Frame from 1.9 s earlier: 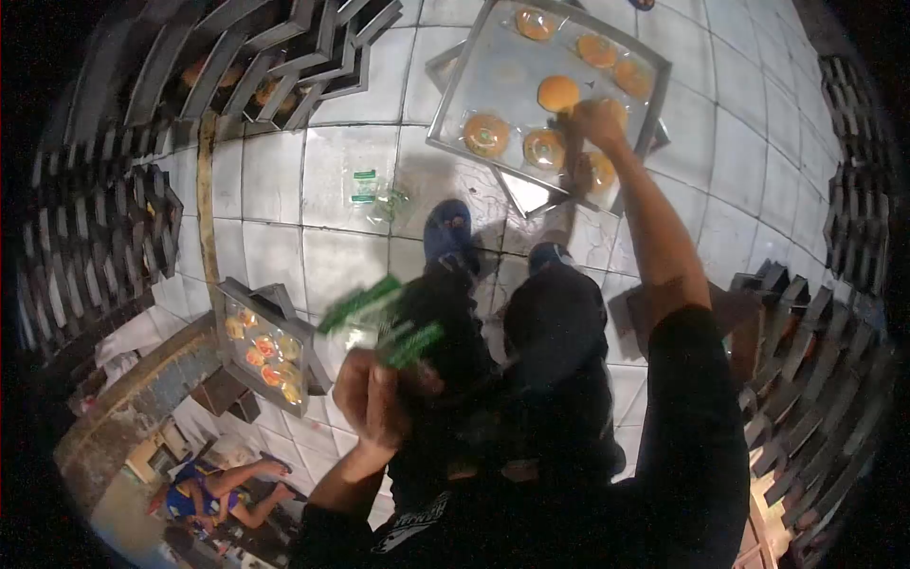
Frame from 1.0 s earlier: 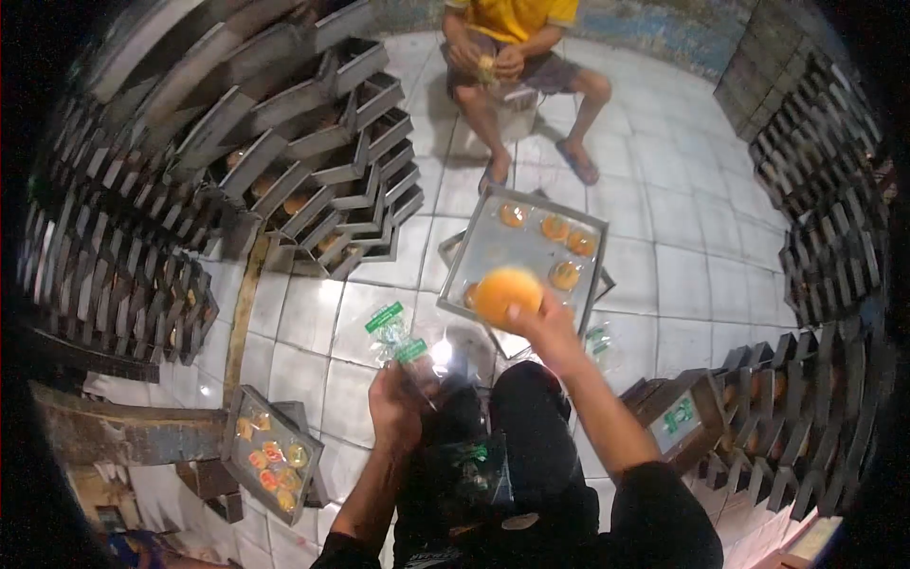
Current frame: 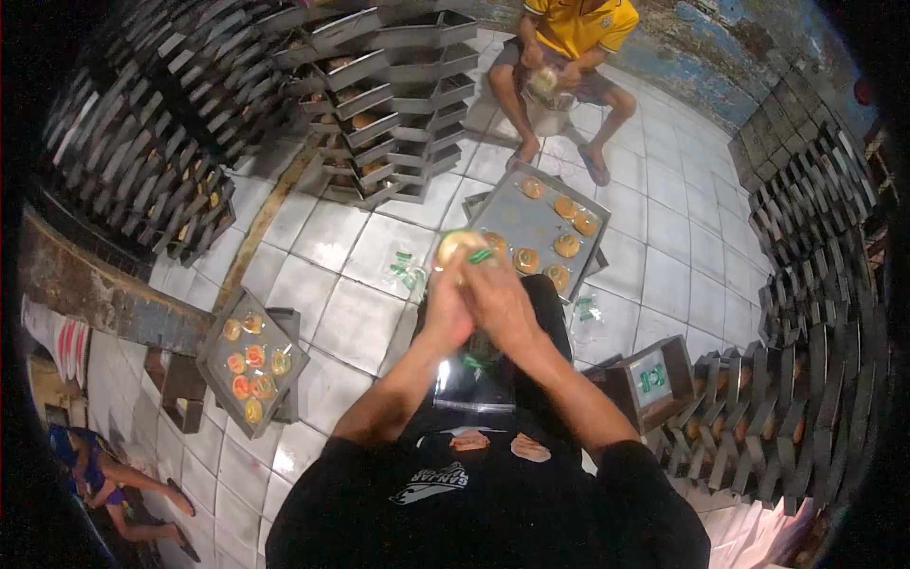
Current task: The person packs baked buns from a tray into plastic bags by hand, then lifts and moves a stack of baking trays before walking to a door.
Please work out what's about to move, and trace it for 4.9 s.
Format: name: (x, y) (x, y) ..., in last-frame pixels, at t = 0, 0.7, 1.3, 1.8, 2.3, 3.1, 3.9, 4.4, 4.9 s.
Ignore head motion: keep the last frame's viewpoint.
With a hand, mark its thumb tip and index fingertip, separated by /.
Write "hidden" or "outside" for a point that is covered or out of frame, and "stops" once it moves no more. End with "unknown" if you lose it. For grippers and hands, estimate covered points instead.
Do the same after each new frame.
round baked bun: (458, 252) (445, 253) (460, 280) (460, 285) (467, 279) (538, 220) (538, 220) hidden hidden
clear plastic bag with green print: (464, 252) (446, 256) (459, 277) (459, 280) (467, 278) (538, 220) (538, 220) hidden hidden
clear plastic bag with green print: (475, 374) (475, 374) (475, 374) (475, 374) (475, 374) (487, 370) (491, 353) (530, 313) (446, 280)
left hand: (443, 249)/(466, 239) (411, 241)/(447, 233) (451, 250)/(460, 250) (427, 240)/(439, 252) (434, 285)/(443, 289) (470, 342)/(479, 324) (469, 362)/(460, 368) (461, 359)/(456, 362) (450, 247)/(457, 257)
right hand: (475, 292)/(466, 263) (459, 374)/(477, 364) (483, 257)/(487, 254) (477, 241)/(486, 256) (494, 303)/(493, 310) (517, 342)/(524, 313) (555, 323)/(554, 318) (550, 318)/(549, 319) (556, 294)/(562, 293)

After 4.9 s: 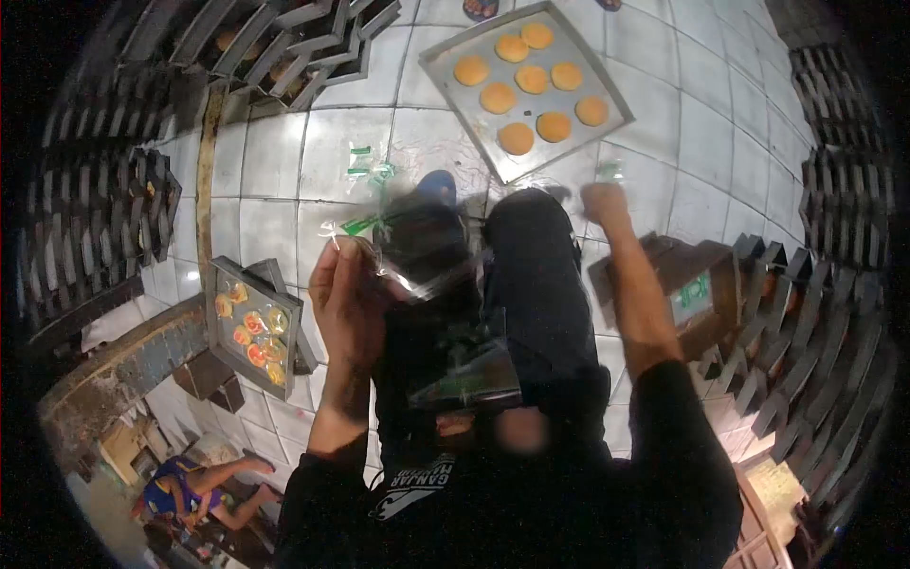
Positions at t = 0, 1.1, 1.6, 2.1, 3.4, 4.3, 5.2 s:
round baked bun: (516, 138) (547, 132) (556, 325) (458, 293) (407, 174) (448, 235) (475, 258)
clear plastic bag with green print: (391, 249) (368, 174) (324, 185) (277, 218) (417, 168) (449, 218) (476, 255)
left hand: (359, 251)/(378, 260) (349, 219)/(377, 218) (281, 288)/(295, 278) (242, 322)/(250, 312) (271, 281)/(342, 235) (307, 309)/(327, 307) (372, 356)/(386, 368)
right hand: (570, 187)/(579, 182) (556, 143)/(554, 113) (528, 450)/(575, 439) (418, 435)/(431, 390) (384, 451)/(397, 447) (395, 323)/(426, 319) (458, 380)/(463, 329)

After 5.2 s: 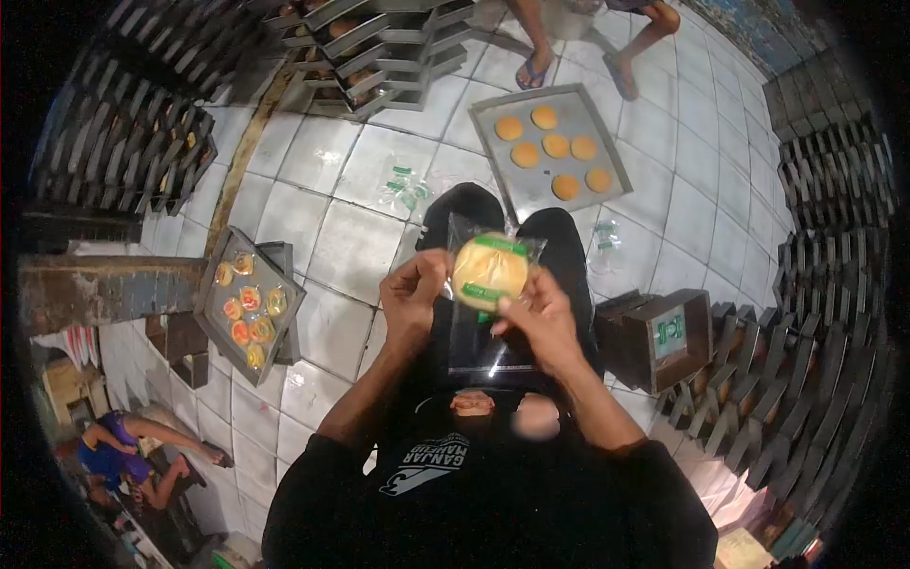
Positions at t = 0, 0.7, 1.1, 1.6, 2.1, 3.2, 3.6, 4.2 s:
round baked bun: (491, 270) (531, 201) (530, 185) stops
clear plastic bag with green print: (491, 270) (530, 201) (530, 187) stops
round baked bun: (566, 186) (566, 186) (566, 186) (566, 186) (568, 174) (544, 296) (488, 290) (470, 258)
clear plastic bag with green print: (491, 336) (491, 336) (487, 334) (454, 176) (422, 189) (472, 171) (464, 213) (444, 198)
left hand: (440, 265)/(447, 280) (473, 246)/(469, 227) (468, 312)/(481, 291) (464, 219)/(472, 228) (446, 193)/(450, 206) (459, 184)/(473, 193) (446, 218)/(486, 214) (450, 231)/(477, 209)
right hand: (505, 298)/(509, 268) (546, 222)/(550, 202) (542, 296)/(557, 257) (582, 266)/(579, 257) (570, 182)/(580, 190) (533, 292)/(553, 259) (494, 300)/(496, 271) (490, 281)/(479, 241)

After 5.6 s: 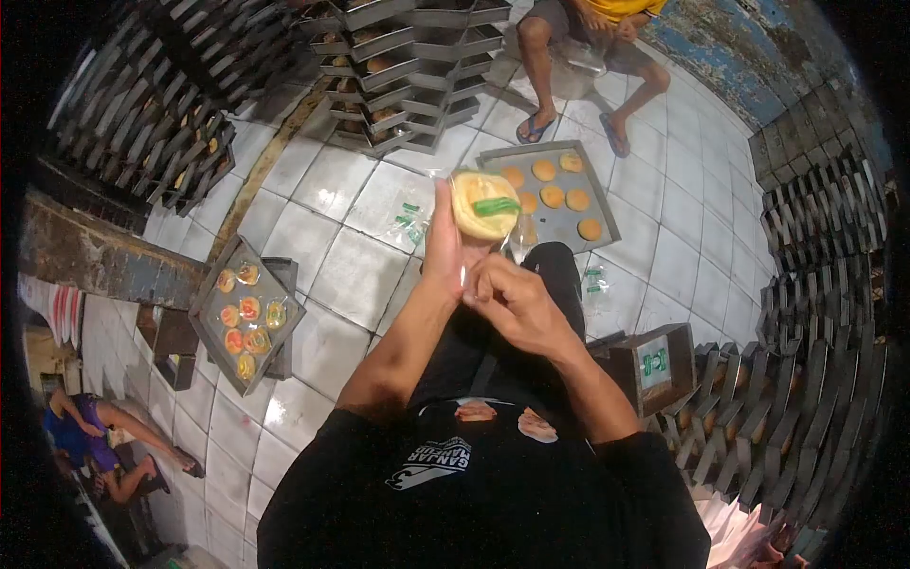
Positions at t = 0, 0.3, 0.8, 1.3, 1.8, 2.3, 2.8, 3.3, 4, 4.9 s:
round baked bun: (485, 206) (445, 214) (473, 273) (484, 265) (475, 278) (465, 272) (558, 237) stops
clear plastic bag with green print: (481, 213) (448, 226) (472, 273) (485, 262) (475, 271) (465, 272) (558, 237) stops
left hand: (428, 181)/(480, 175) (404, 197)/(449, 187) (430, 225)/(477, 226) (464, 218)/(473, 226) (432, 216)/(448, 228) (430, 260)/(436, 272) (498, 241)/(490, 224) (508, 246)/(506, 228) (507, 245)/(504, 233) (611, 255)/(602, 254)
right hand: (472, 323)/(489, 314) (485, 307)/(494, 299) (494, 286)/(505, 261) (504, 241)/(510, 238) (500, 232)/(503, 251) (501, 278)/(502, 289) (574, 258)/(595, 245) (519, 363)/(522, 362) (554, 400)/(550, 404) (558, 538)/(544, 534)

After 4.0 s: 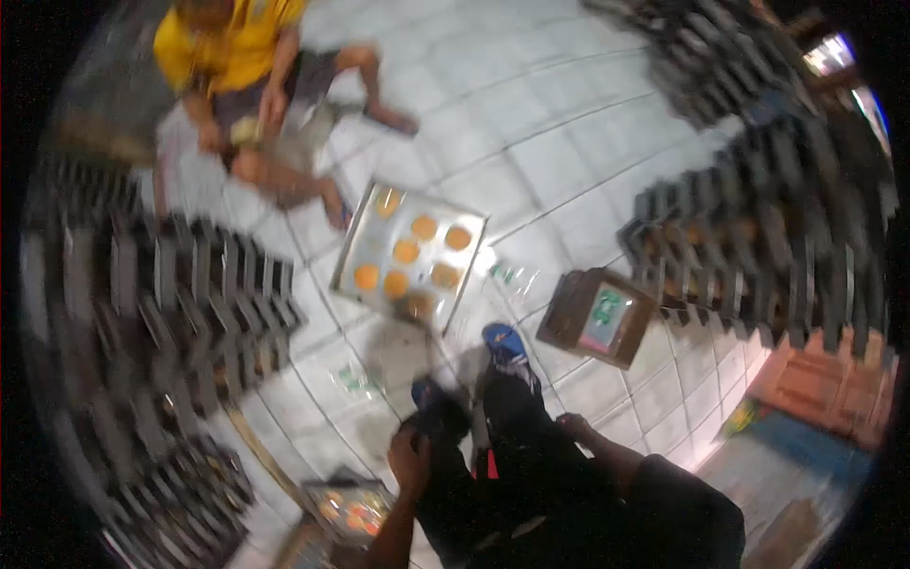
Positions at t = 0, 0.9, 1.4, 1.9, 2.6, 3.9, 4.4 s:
stack of metal baking trays with buns: (754, 256) (754, 256) (754, 256) (754, 256) (754, 256) (795, 217) (798, 203)
left hand: (427, 441)/(417, 430) (485, 459)/(480, 450) (722, 436)/(709, 428) (741, 395)/(730, 386) (789, 378)/(783, 376) (843, 349)/(832, 343) (843, 349)/(829, 341)
right hand: (553, 426)/(554, 424) (608, 528)/(602, 524) (691, 512)/(689, 509) (753, 458)/(745, 459) (806, 405)/(803, 404) (847, 295)/(836, 295) (841, 292)/(831, 288)

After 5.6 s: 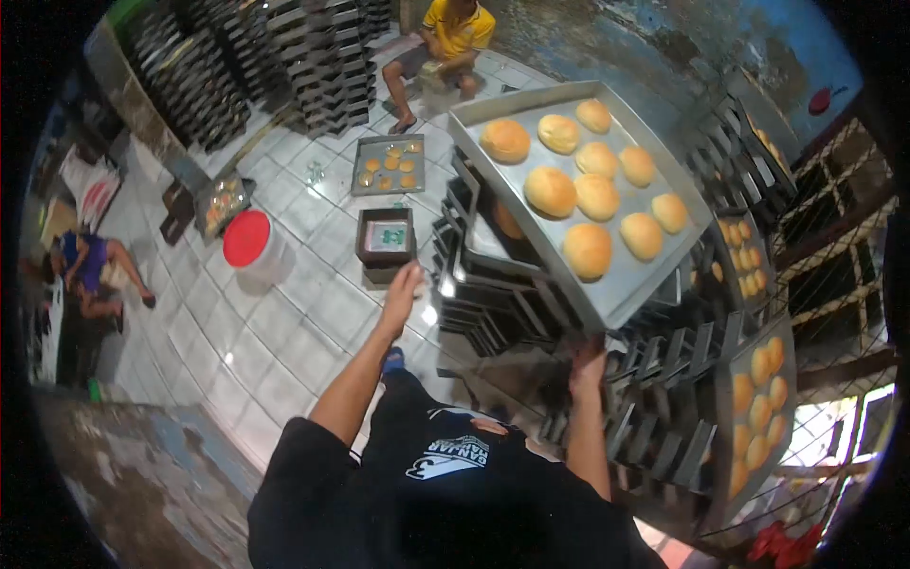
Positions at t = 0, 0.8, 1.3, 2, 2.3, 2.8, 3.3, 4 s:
stack of metal baking trays with buns: (555, 235) (556, 228) (549, 211) (551, 129) (528, 110) (528, 110) (528, 110) hidden
left hand: (418, 271)/(421, 266) (477, 285)/(461, 261) (476, 264)/(463, 243) (494, 171)/(484, 171) (419, 261)/(409, 267) (403, 292)/(402, 306) (388, 248)/(386, 255) (370, 503)/(372, 501)
right hand: (590, 334)/(596, 326) (578, 330)/(569, 321) (568, 312)/(565, 304) (571, 193)/(561, 198) (545, 266)/(542, 273) (532, 256)/(533, 260) (473, 202)/(479, 203) (273, 360)/(279, 358)

